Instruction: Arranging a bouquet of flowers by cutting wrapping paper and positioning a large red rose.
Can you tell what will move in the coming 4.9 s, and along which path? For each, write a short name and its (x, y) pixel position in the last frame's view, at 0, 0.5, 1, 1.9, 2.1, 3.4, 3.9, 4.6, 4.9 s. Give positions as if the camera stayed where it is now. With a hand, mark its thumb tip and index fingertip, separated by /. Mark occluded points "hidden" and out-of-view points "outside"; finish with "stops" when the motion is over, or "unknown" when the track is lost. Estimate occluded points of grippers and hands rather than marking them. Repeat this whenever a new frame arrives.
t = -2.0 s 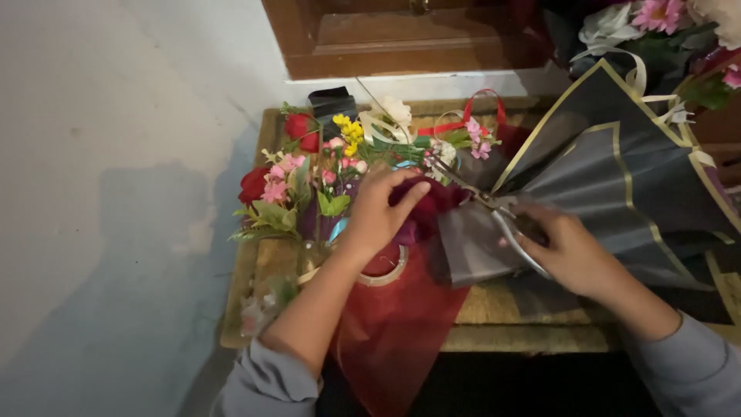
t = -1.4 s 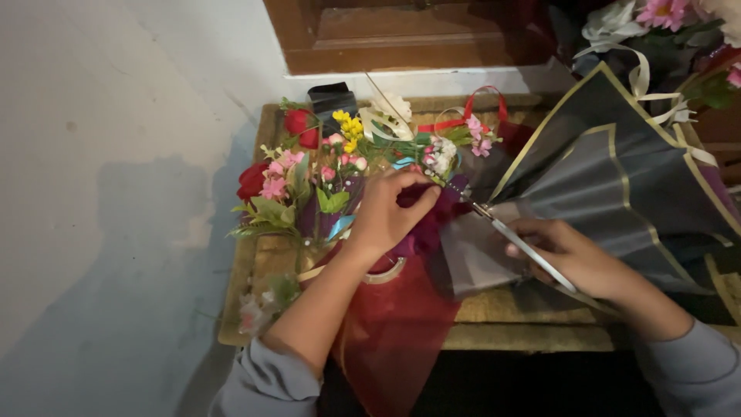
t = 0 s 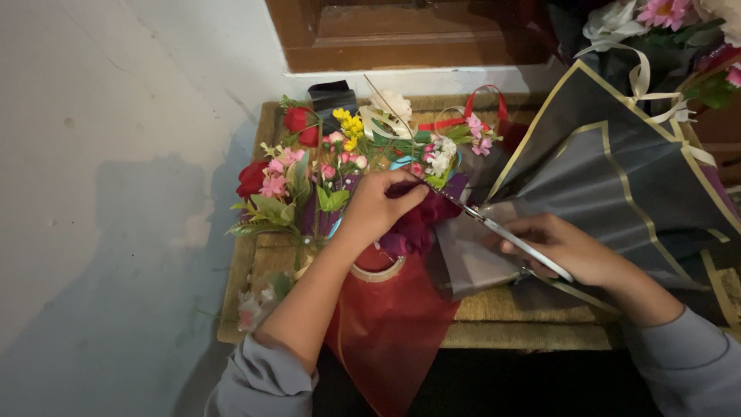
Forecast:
silver scissors: (484, 220) (484, 221) (500, 208) (496, 179) (485, 190) (488, 204) stops
left hand: (427, 188)/(427, 197) (427, 188)/(426, 200) (421, 186)/(425, 185) (437, 188)/(428, 185) (435, 195)/(427, 190) (429, 181)/(425, 180) (432, 188)/(428, 189) stops
right hand: (501, 250)/(490, 252) (501, 248)/(493, 259) (508, 233)/(508, 249) (487, 208)/(499, 190) (480, 217)/(491, 209) (503, 217)/(503, 240) (500, 222)/(501, 241) (498, 225)/(506, 246) (496, 224)/(511, 243)

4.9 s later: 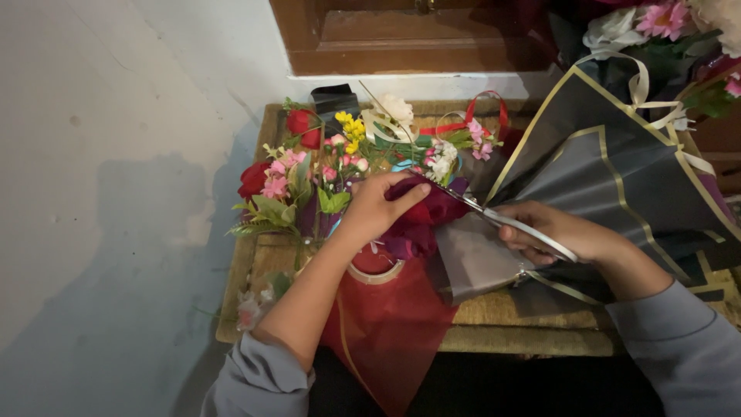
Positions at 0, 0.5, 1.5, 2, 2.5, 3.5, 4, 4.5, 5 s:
silver scissors: (483, 211) (483, 210) (498, 202) (503, 188) (511, 191) (490, 213) (493, 210) (488, 215) (487, 215)
left hand: (431, 190)/(426, 192) (435, 191)/(431, 192) (417, 194)/(422, 183) (430, 196)/(428, 187) (428, 190)/(423, 183) (436, 206)/(428, 197) (432, 196)/(430, 193) stops
right hand: (494, 227)/(509, 247) (493, 225)/(508, 243) (504, 226)/(492, 223) (510, 220)/(508, 210) (517, 215)/(506, 214) (515, 247)/(489, 242) (525, 234)/(506, 251) (516, 237)/(496, 256) (514, 238)/(499, 259)

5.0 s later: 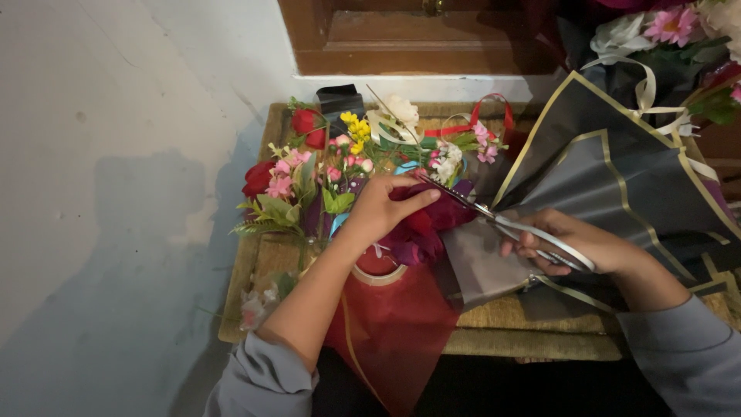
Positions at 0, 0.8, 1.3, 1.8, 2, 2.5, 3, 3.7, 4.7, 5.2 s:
silver scissors: (493, 217) (493, 217) (492, 216) (491, 215) (496, 201) (498, 200) (497, 199) (491, 203) stops
large dark red rose: (424, 220) (425, 218) (425, 216) (425, 216) (427, 211) (427, 198) (427, 191) (424, 190) (426, 196) (426, 197)
left hand: (439, 195)/(437, 197) (438, 193)/(436, 197) (438, 193)/(435, 198) (437, 192)/(437, 193) (432, 186)/(432, 183) (401, 171)/(425, 166) (404, 163)/(411, 141) (423, 185)/(413, 145) (423, 197)/(415, 160) (422, 198)/(416, 159)
right hand: (521, 240)/(505, 261) (513, 237)/(513, 259) (511, 243)/(516, 261) (512, 242)/(515, 257) (513, 228)/(514, 245) (516, 225)/(502, 244) (512, 224)/(497, 237) (506, 233)/(496, 242) (515, 236)/(525, 193) (515, 234)/(524, 199)

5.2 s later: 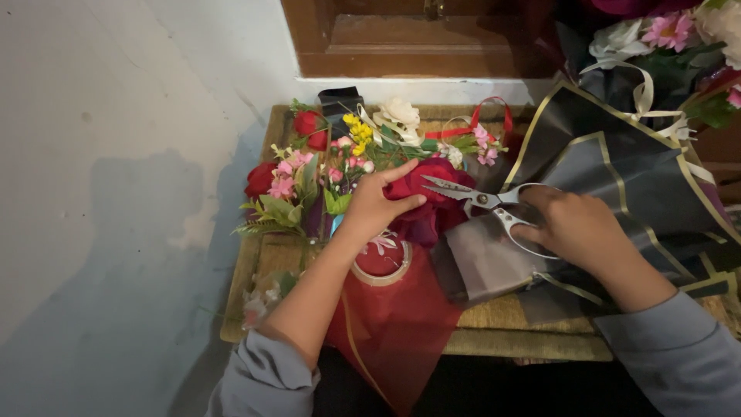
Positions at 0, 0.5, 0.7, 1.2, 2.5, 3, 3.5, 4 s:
left hand: (425, 199)/(418, 160) (426, 201)/(420, 160) (425, 200)/(419, 160) (423, 192)/(389, 149) (420, 190)/(419, 173) (424, 193)/(425, 178) stops

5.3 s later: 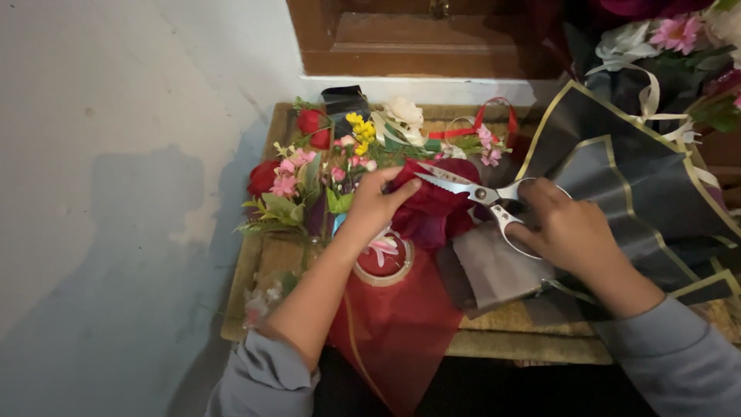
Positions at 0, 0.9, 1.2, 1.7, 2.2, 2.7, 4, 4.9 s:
left hand: (421, 180)/(421, 173) (421, 185)/(425, 179) (421, 185)/(426, 180) (413, 175)/(413, 166) (407, 169)/(412, 163) (407, 182)/(410, 174) (392, 177)/(412, 184) (420, 177)/(418, 181)
right hand: (509, 230)/(524, 193) (511, 228)/(524, 196) (518, 227)/(528, 198) (516, 223)/(533, 187) (512, 228)/(526, 189) (511, 227)/(523, 192) (521, 218)/(543, 199) (514, 224)/(534, 188)

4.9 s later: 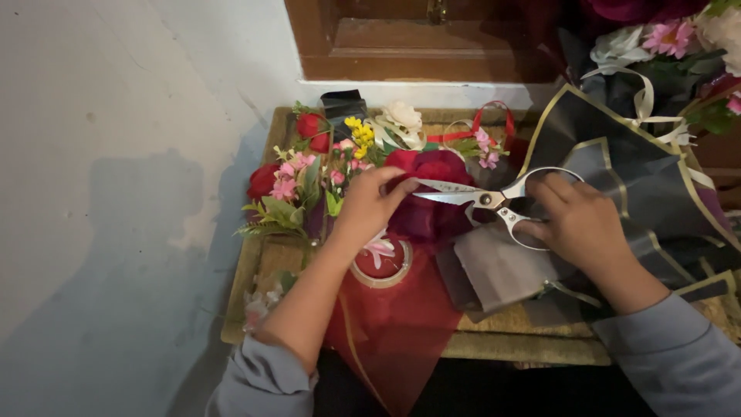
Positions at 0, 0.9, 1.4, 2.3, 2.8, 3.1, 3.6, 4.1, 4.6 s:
silver scissors: (493, 200) (487, 210) (488, 208) (518, 171) (496, 202) (502, 193) (505, 188) (514, 186) (514, 186)
large dark red rose: (426, 193) (423, 197) (423, 198) (424, 192) (415, 184) (413, 183) (419, 185) (428, 178) (426, 164)
left hand: (419, 180)/(417, 184) (415, 182)/(382, 204) (415, 183)/(380, 202) (407, 174)/(401, 196) (397, 161)/(395, 166) (395, 161)/(397, 171) (403, 173)/(404, 159) (415, 212)/(414, 189) (407, 174)/(402, 177)
right hand: (513, 227)/(532, 191) (515, 215)/(533, 203) (515, 224)/(533, 205) (537, 199)/(559, 179) (520, 219)/(539, 195) (529, 213)/(545, 185) (536, 215)/(556, 196) (538, 215)/(563, 197) (538, 217)/(566, 201)

